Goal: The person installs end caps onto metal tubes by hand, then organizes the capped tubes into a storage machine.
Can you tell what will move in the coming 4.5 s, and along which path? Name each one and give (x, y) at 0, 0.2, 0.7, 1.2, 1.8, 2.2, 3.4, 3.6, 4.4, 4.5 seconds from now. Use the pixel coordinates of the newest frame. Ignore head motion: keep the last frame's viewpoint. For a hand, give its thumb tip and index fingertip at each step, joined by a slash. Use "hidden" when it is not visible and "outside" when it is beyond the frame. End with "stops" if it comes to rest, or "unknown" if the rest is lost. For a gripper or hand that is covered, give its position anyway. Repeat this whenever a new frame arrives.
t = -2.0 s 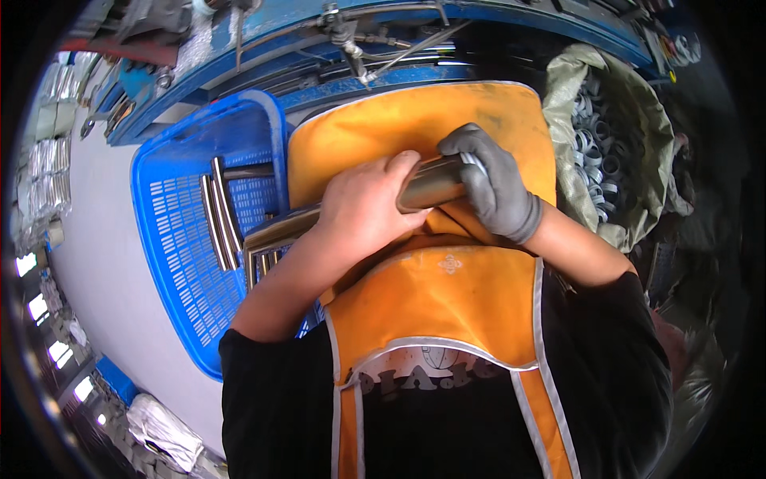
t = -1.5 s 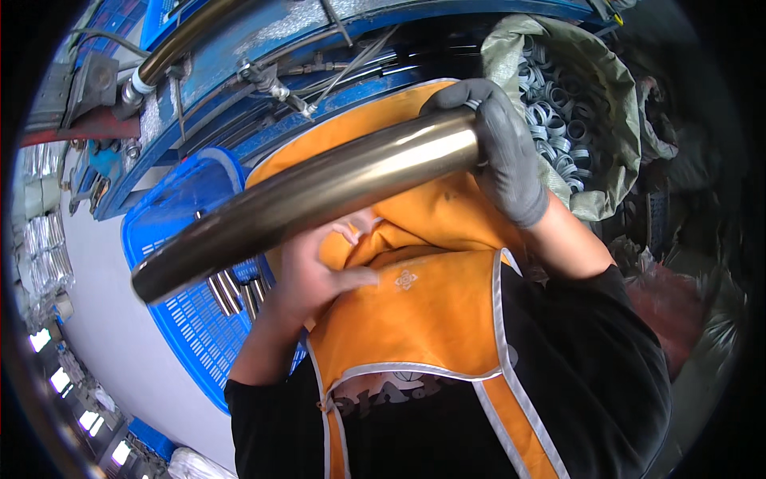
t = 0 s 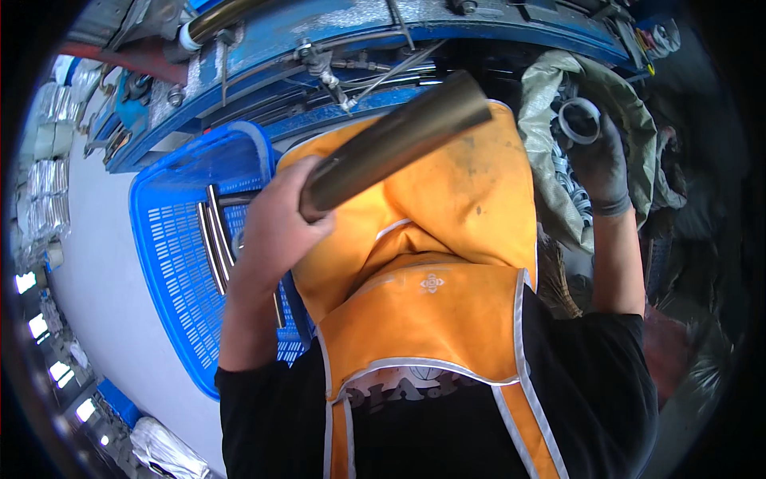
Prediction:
bronze metal tube: (329, 182) (369, 207) (385, 220) (389, 218) (286, 112) outside outside stops
bronze metal tube: hidden hidden hidden hidden hidden hidden (316, 251) (315, 247) (236, 234) (264, 215)
white plastic end cap: (239, 243) (254, 251) (266, 257) (270, 260) (175, 178) (117, 89) hidden hidden hidden hidden
white plastic end cap: (579, 120) (531, 158) (520, 169) (497, 168) (441, 69) outside outside outside hidden hidden
white plastic end cap: hidden hidden hidden hidden hidden hidden hidden hidden (562, 83) (546, 96)
left hand: (328, 209)/(317, 158) (353, 233)/(348, 182) (368, 243)/(367, 197) (374, 238)/(368, 197) (278, 147)/(261, 86) (238, 17)/outside (299, 254)/(292, 257) (324, 252)/(325, 256) (256, 235)/(228, 219) (283, 226)/(258, 188)
right hand: (599, 123)/(574, 105) (508, 183)/(508, 121) (519, 183)/(495, 149) (513, 163)/(495, 156) (562, 104)/(566, 94) (550, 103)/(548, 90) (572, 121)/(574, 115) (574, 123)/(583, 126) (593, 91)/(566, 68) (580, 99)/(543, 78)

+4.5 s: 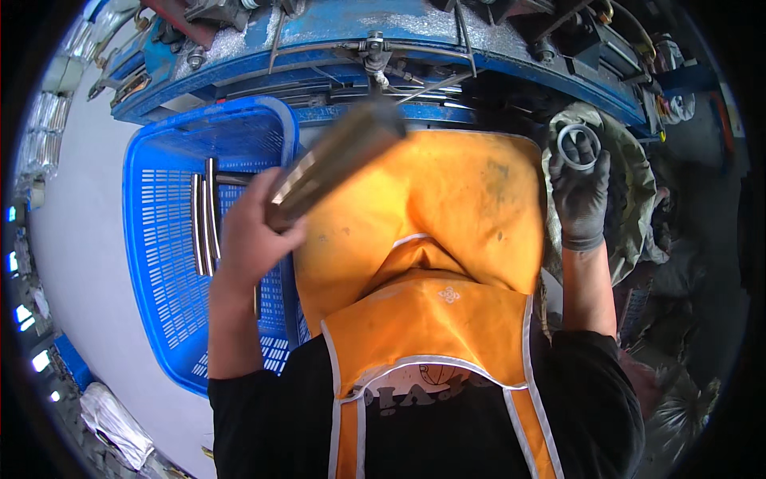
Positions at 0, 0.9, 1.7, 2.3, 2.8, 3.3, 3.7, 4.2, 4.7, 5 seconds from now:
bronze metal tube: (287, 204) (406, 235) (429, 182) (230, 122) (415, 219) (417, 235) (425, 238) (401, 167) outside outside
white plastic end cap: (578, 146) (528, 202) (566, 191) (432, 221) (303, 250) (308, 254) (315, 263) (295, 171) (121, 50) outside
white plastic end cap: hidden hidden hidden (577, 164) (528, 188) (521, 210) (505, 212) (482, 163) outside outside
left hand: (300, 219)/(281, 173) (392, 254)/(392, 208) (335, 212)/(332, 120) (258, 159)/(220, 127) (382, 239)/(379, 190) (388, 256)/(390, 211) (392, 256)/(388, 214) (345, 188)/(356, 133) (270, 22)/outside outside
right hand: (607, 155)/(579, 129) (514, 202)/(502, 192) (581, 154)/(573, 148) (597, 172)/(585, 162) (536, 216)/(545, 162) (533, 236)/(529, 184) (527, 217)/(521, 202) (579, 156)/(576, 142) (565, 213)/(569, 213) (566, 210)/(569, 211)

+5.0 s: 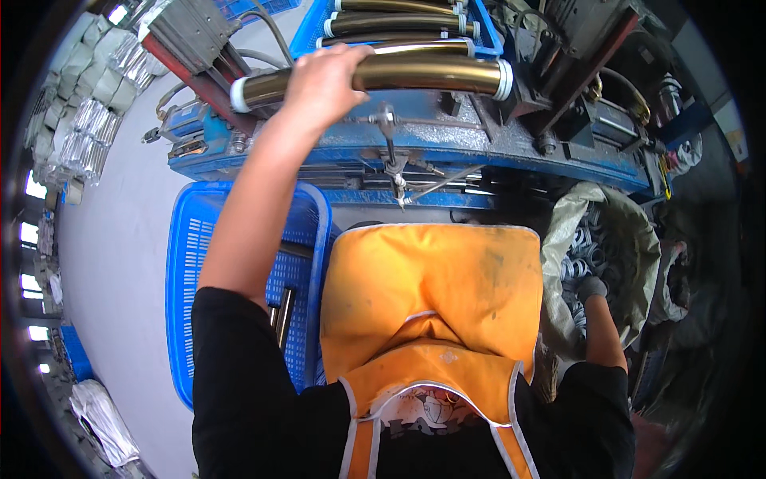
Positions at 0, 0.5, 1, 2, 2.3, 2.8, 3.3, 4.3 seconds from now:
bronze metal tube: (371, 74) (366, 91) (328, 131) stops
bronze metal tube: (285, 317) (285, 318) (285, 319) (309, 326) (276, 280) (389, 301) (397, 311) (339, 241)
white plastic end cap: (239, 95) (281, 100) hidden hidden hidden (292, 93) stops
white plastic end cap: (504, 79) (486, 93) stops
white plastic end cap: hidden hidden hidden (612, 244) (595, 224) (499, 275) (489, 293) (391, 235)
left hand: (361, 94)/(370, 54) (378, 115)/(370, 65) (286, 286)/(274, 283) (314, 316)/(300, 309) (289, 272)/(273, 257) (406, 319)/(406, 268) (419, 332)/(422, 289) (313, 228)/(297, 171)
right hand: (579, 286)/(583, 287) (580, 285)/(583, 286) (603, 290)/(606, 285) (616, 245)/(610, 235) (615, 234)/(598, 211) (494, 300)/(495, 242) (486, 296)/(476, 287) (584, 311)/(582, 306)

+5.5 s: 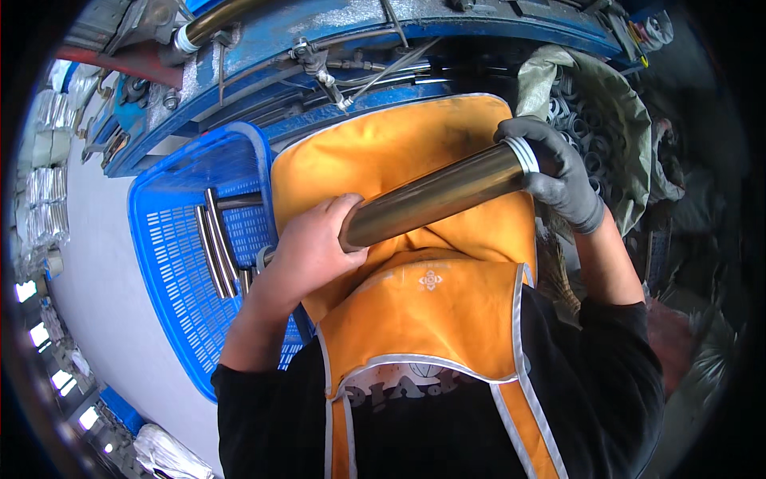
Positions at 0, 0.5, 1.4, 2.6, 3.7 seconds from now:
bronze metal tube: (377, 219) (389, 224) (222, 72) outside outside
white plastic end cap: (264, 260) (270, 261) (135, 169) hidden hidden
white plastic end cap: (522, 158) (508, 168) outside outside outside
left hand: (361, 248)/(355, 199) (375, 245)/(364, 204) (219, 109)/(198, 62) (199, 155)/(170, 151) (306, 295)/(290, 293)
right hand: (525, 185)/(506, 122) (519, 166)/(497, 158) (589, 189)/(586, 181) (578, 158)/(569, 147) (612, 132)/(607, 123)

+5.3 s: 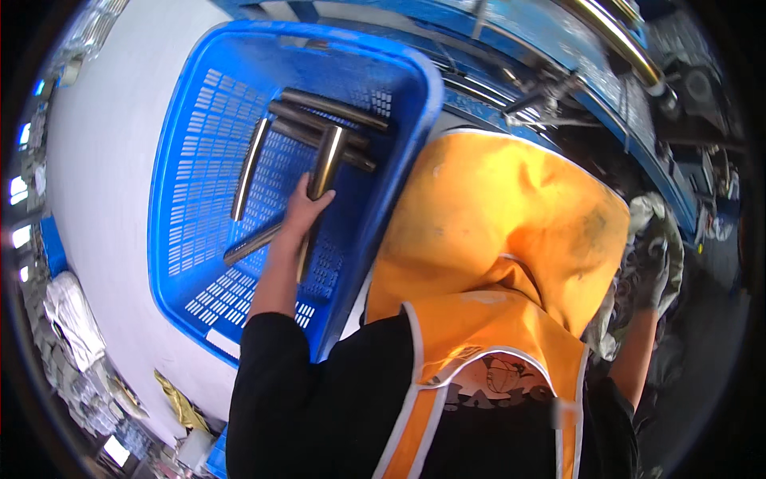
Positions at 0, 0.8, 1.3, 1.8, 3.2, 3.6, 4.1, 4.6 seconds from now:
bronze metal tube: (317, 198) (502, 247) (505, 253) (521, 242) (505, 227) (508, 241) (502, 241) (595, 250)
white plastic end cap: (658, 248) (612, 272) (592, 265) (599, 272) (602, 250) (599, 263) (584, 258) (638, 275)
left hand: (339, 191)/(313, 169) (509, 273)/(532, 222) (502, 266)/(525, 222) (502, 248)/(539, 210) (504, 249)/(514, 202) (508, 263)/(520, 215) (502, 257)/(516, 211) (550, 272)/(559, 207)
right hand: (658, 266)/(657, 251) (600, 274)/(605, 243) (588, 262)/(584, 250) (628, 258)/(592, 251) (575, 272)/(614, 215) (571, 283)/(599, 230) (575, 254)/(577, 238) (645, 268)/(636, 246)

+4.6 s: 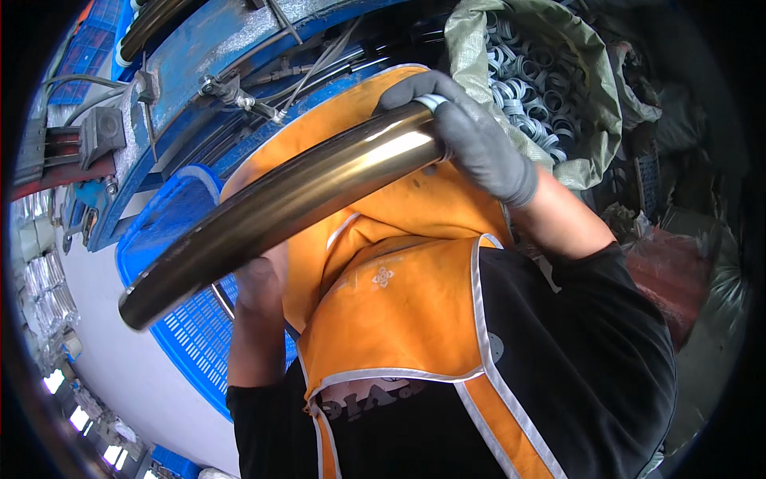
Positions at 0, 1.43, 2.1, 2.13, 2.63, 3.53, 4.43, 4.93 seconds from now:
bronze metal tube: (281, 201) (308, 230) (327, 221) (325, 223) (195, 157) outside stops
bronze metal tube: (215, 213) (215, 213) (215, 213) (215, 213) (215, 213) (215, 213) (248, 238) (205, 238)
white plastic end cap: (433, 114) (216, 302) (243, 297) (242, 297) (130, 255) hidden hidden hidden
white plastic end cap: hidden (448, 131) (428, 130) (431, 127) (299, 42) outside stops
left hand: (273, 257)/(261, 193) (302, 259)/(282, 215) (337, 239)/(312, 208) (337, 238)/(312, 207) (207, 176)/(172, 138) (158, 139)/(111, 134) (267, 218)/(271, 224) (224, 223)/(230, 213)
right hand: (426, 100)/(393, 97) (429, 181)/(407, 97) (413, 134)/(400, 123) (412, 133)/(398, 122) outside (533, 102)/(533, 118) (558, 92)/(561, 99) (543, 60)/(523, 61)

